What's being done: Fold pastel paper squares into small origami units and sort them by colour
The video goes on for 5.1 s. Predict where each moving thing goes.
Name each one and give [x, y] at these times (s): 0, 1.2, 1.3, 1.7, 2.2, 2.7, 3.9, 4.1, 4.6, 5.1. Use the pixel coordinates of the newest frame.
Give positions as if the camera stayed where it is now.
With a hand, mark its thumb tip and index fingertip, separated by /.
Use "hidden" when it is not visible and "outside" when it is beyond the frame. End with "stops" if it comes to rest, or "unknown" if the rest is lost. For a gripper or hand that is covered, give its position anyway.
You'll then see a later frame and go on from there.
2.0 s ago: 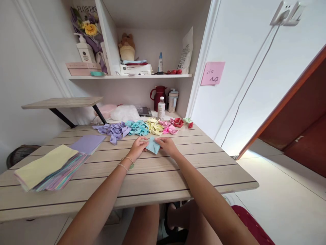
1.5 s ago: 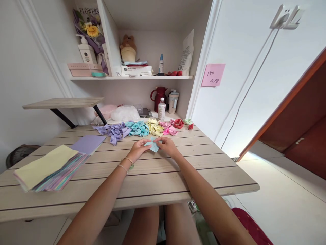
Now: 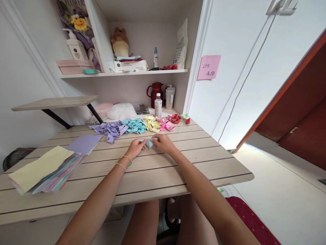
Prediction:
right hand: [151, 141]/[151, 142] [151, 139]/[151, 143] [151, 140]/[151, 143] [150, 142]/[151, 146] [151, 140]/[150, 141] [151, 141]/[149, 141] [150, 143]/[150, 144] [150, 144]/[150, 145] [152, 145]/[151, 132] [151, 143]/[149, 135]

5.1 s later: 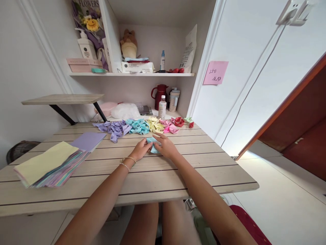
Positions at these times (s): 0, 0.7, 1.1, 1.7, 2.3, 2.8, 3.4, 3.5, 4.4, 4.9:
right hand: [155, 144]/[153, 136] [154, 144]/[151, 143] [156, 145]/[152, 141] [161, 139]/[157, 139] [156, 142]/[152, 142] [156, 143]/[152, 142] [153, 145]/[149, 141] [152, 145]/[148, 141] [155, 142]/[154, 142] [154, 141]/[154, 142]

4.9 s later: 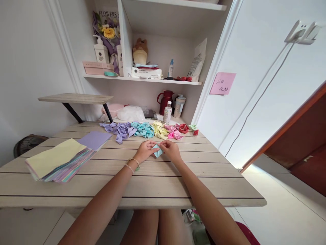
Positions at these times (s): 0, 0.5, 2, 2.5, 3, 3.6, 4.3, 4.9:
left hand: [160, 149]/[157, 146] [155, 144]/[153, 142] [156, 146]/[154, 146] [157, 146]/[157, 143] [157, 150]/[156, 145] [157, 146]/[156, 147] [157, 146]/[157, 148] [158, 149]/[158, 145]

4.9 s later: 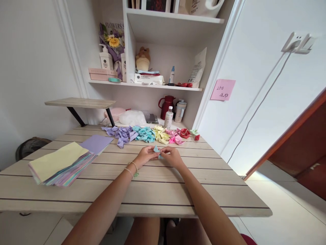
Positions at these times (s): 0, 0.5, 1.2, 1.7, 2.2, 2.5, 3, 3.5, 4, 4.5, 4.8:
light blue origami paper: [157, 151] [154, 148] [137, 144] stops
pale yellow origami paper: [59, 160] [59, 160] [59, 160] [59, 160] [59, 160] [53, 163] [127, 130] [152, 146] [148, 144] [144, 150] [148, 150]
left hand: [160, 154]/[159, 150] [158, 150]/[155, 148] [148, 142]/[149, 144] [152, 147]/[151, 146] [103, 144]/[96, 135] [78, 160]/[80, 162] [125, 135]/[127, 133] [147, 145]/[148, 141] [135, 138]/[141, 136] [142, 148]/[143, 141] [145, 146]/[144, 140]
right hand: [160, 152]/[160, 153] [158, 152]/[158, 150] [147, 138]/[150, 129] unknown

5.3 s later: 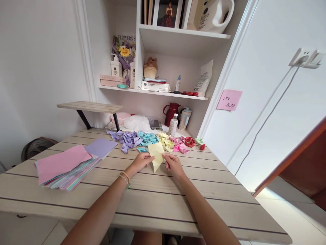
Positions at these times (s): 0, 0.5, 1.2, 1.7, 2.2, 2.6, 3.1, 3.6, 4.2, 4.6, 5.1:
pale yellow origami paper: [156, 155] [158, 157] [162, 154] [161, 160] [160, 162] [160, 160] [162, 154] [157, 158] [156, 160] [161, 159] [161, 160]
left hand: [156, 159]/[154, 162] [156, 156]/[157, 152] [160, 161]/[159, 151] [157, 157]/[158, 153] [161, 165]/[161, 155] [160, 161]/[161, 155] [157, 160]/[158, 161] unknown
right hand: [164, 155]/[161, 158] [163, 156]/[164, 154] [160, 159]/[161, 153] [161, 157]/[158, 156] [161, 160]/[162, 162] [162, 158]/[164, 160] [160, 160]/[164, 153] [161, 160]/[158, 152] [158, 162]/[157, 152] [164, 159]/[163, 155] [165, 161]/[164, 158]

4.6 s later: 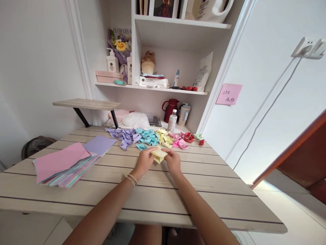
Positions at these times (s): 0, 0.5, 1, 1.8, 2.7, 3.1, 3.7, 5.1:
left hand: [155, 155]/[159, 149] [157, 158]/[157, 154] [153, 151]/[153, 150] [157, 154]/[156, 154] [156, 155]/[156, 155] [156, 155]/[155, 158] [156, 155]/[154, 159] [158, 156]/[158, 156]
right hand: [163, 154]/[162, 151] [163, 157]/[162, 154] [163, 153]/[162, 151] [159, 157]/[155, 157] [159, 155]/[157, 155] [159, 157]/[156, 153] [160, 160]/[155, 154] [161, 159]/[158, 158]

